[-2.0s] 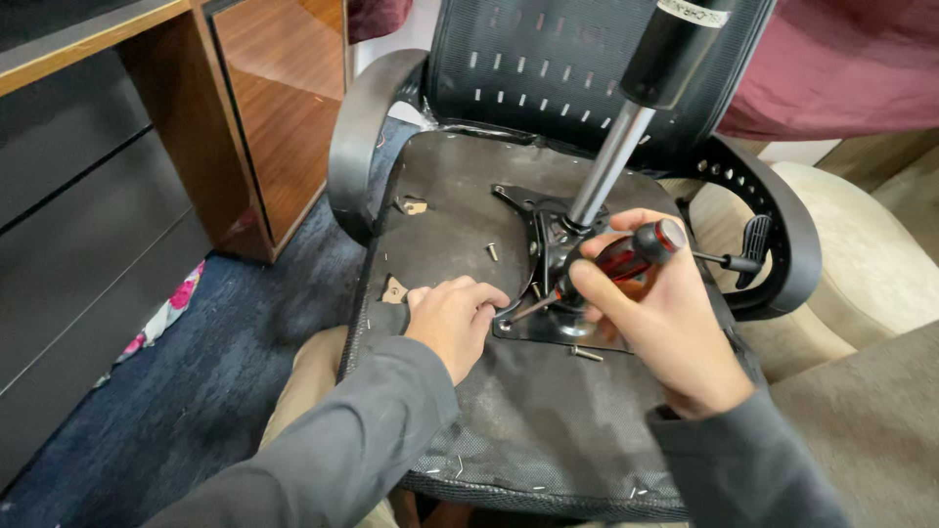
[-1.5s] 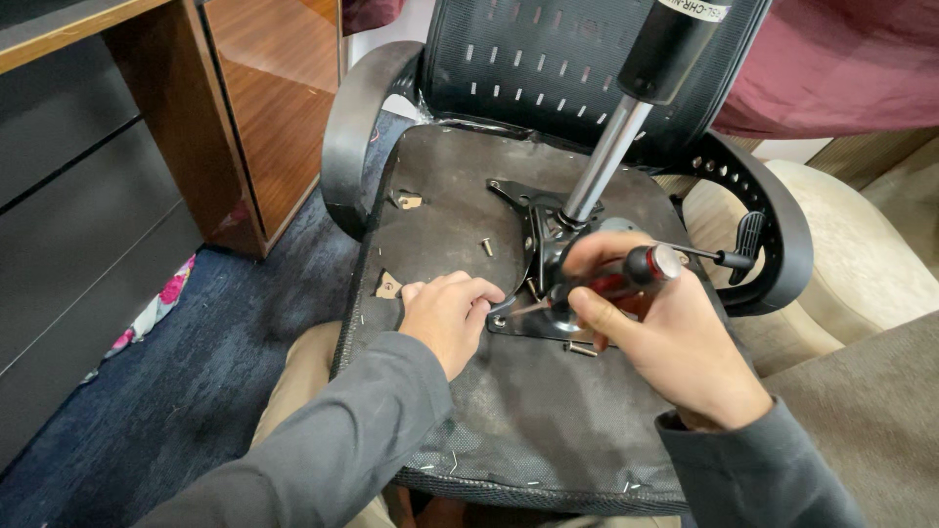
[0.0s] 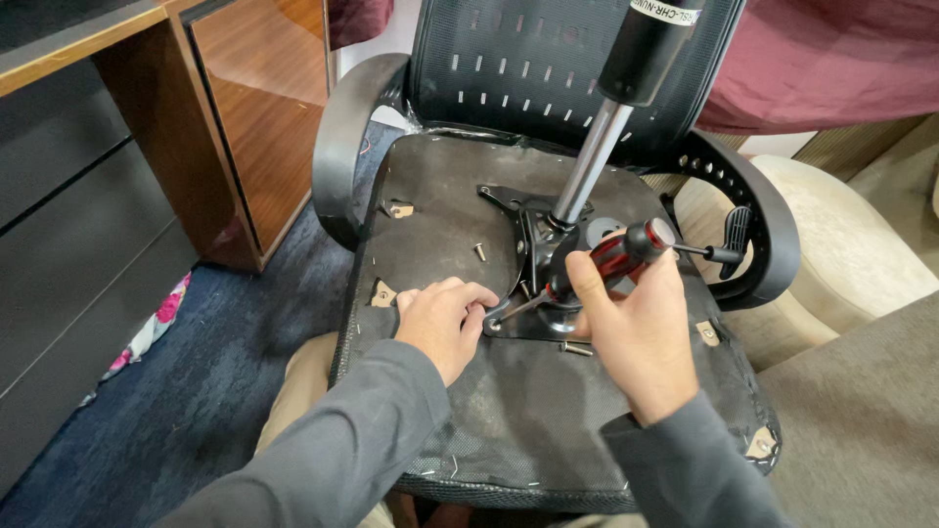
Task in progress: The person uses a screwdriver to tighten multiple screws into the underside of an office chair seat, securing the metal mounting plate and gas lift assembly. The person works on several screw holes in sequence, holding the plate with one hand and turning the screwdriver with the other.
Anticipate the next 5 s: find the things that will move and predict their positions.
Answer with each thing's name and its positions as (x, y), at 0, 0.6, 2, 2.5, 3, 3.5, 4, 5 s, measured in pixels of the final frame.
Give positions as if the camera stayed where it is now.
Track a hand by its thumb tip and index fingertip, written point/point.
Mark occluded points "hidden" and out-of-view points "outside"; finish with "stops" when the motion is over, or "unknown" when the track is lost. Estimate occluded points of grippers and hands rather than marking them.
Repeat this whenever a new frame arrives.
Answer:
right hand: (571, 262)/(607, 244) (569, 294)/(602, 247) (584, 267)/(630, 233) (561, 268)/(596, 243) (569, 278)/(602, 237) (568, 283)/(591, 253) (555, 278)/(584, 273) (555, 280)/(579, 249)

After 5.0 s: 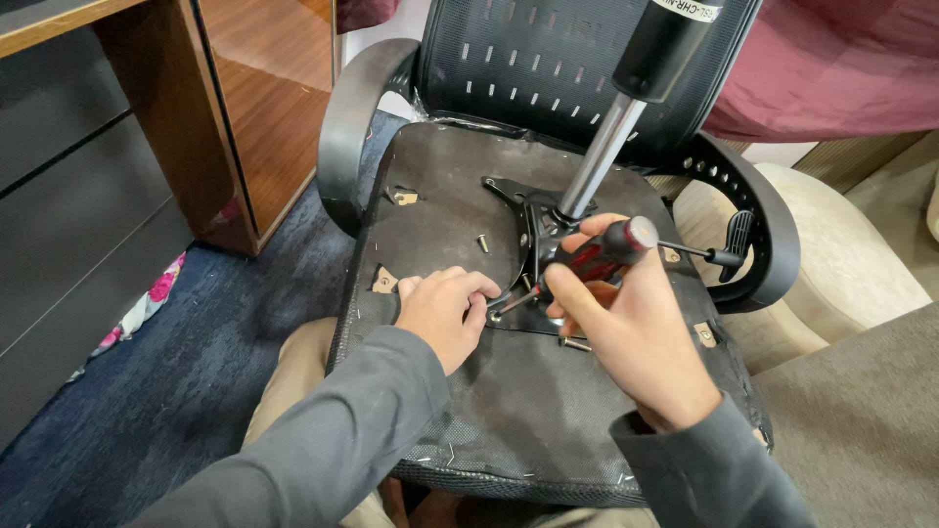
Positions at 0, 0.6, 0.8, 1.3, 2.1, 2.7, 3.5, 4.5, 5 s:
red and black screwdriver: (590, 261) (592, 267) (593, 280) (592, 264) (601, 274) (595, 263) (595, 264) (597, 276) (606, 283)
right hand: (559, 276)/(584, 246) (550, 277)/(580, 269) (550, 289)/(580, 251) (561, 284)/(585, 248) (579, 280)/(613, 237) (564, 273)/(599, 241) (564, 267)/(581, 248) (564, 283)/(602, 258) (555, 278)/(600, 257)

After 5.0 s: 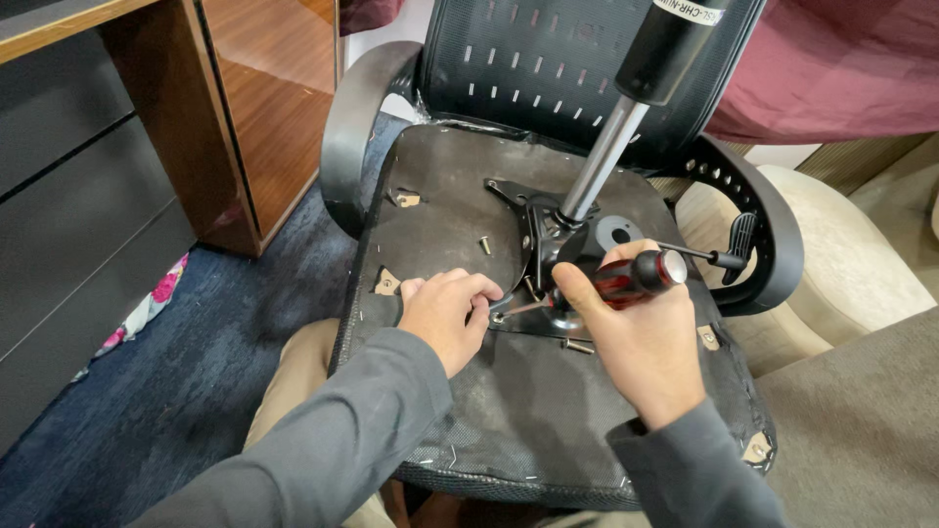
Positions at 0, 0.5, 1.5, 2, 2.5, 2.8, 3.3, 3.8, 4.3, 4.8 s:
red and black screwdriver: (607, 283) (597, 268) (594, 252) (534, 202) (572, 222) (601, 241) (602, 258) (595, 259) (590, 250) (593, 249)
left hand: (482, 302)/(494, 299) (481, 302)/(493, 300) (478, 300)/(491, 300) (492, 312)/(500, 276) (512, 300)/(518, 276) (481, 289)/(500, 262) (480, 311)/(484, 303) stops
right hand: (557, 278)/(601, 257) (565, 282)/(591, 244) (571, 271)/(583, 251) (543, 259)/(575, 230) (541, 264)/(564, 232) (587, 255)/(602, 219) (586, 278)/(594, 250) (570, 266)/(601, 258) (559, 267)/(583, 232) (569, 261)/(595, 237)

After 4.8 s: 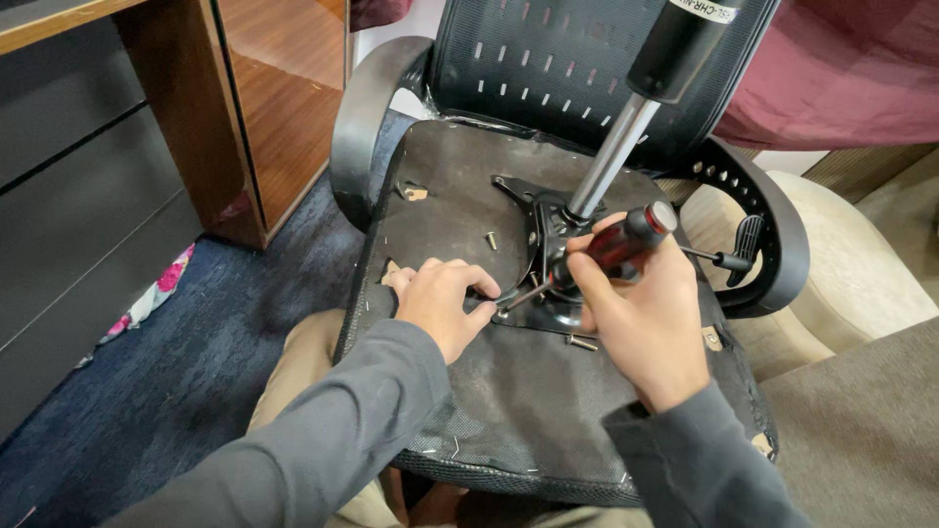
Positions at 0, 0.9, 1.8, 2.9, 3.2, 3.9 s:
red and black screwdriver: (602, 251) (587, 233) (582, 233) (572, 285) (469, 446) hidden
left hand: (492, 309)/(490, 300) (486, 312)/(486, 304) (460, 289)/(499, 267) (470, 296)/(494, 286) (475, 301)/(495, 283) (462, 280)/(486, 269)
right hand: (577, 262)/(604, 239) (565, 258)/(585, 229) (551, 247)/(581, 221) (589, 278)/(582, 242) (502, 367)/(498, 335) (431, 481)/(430, 471)

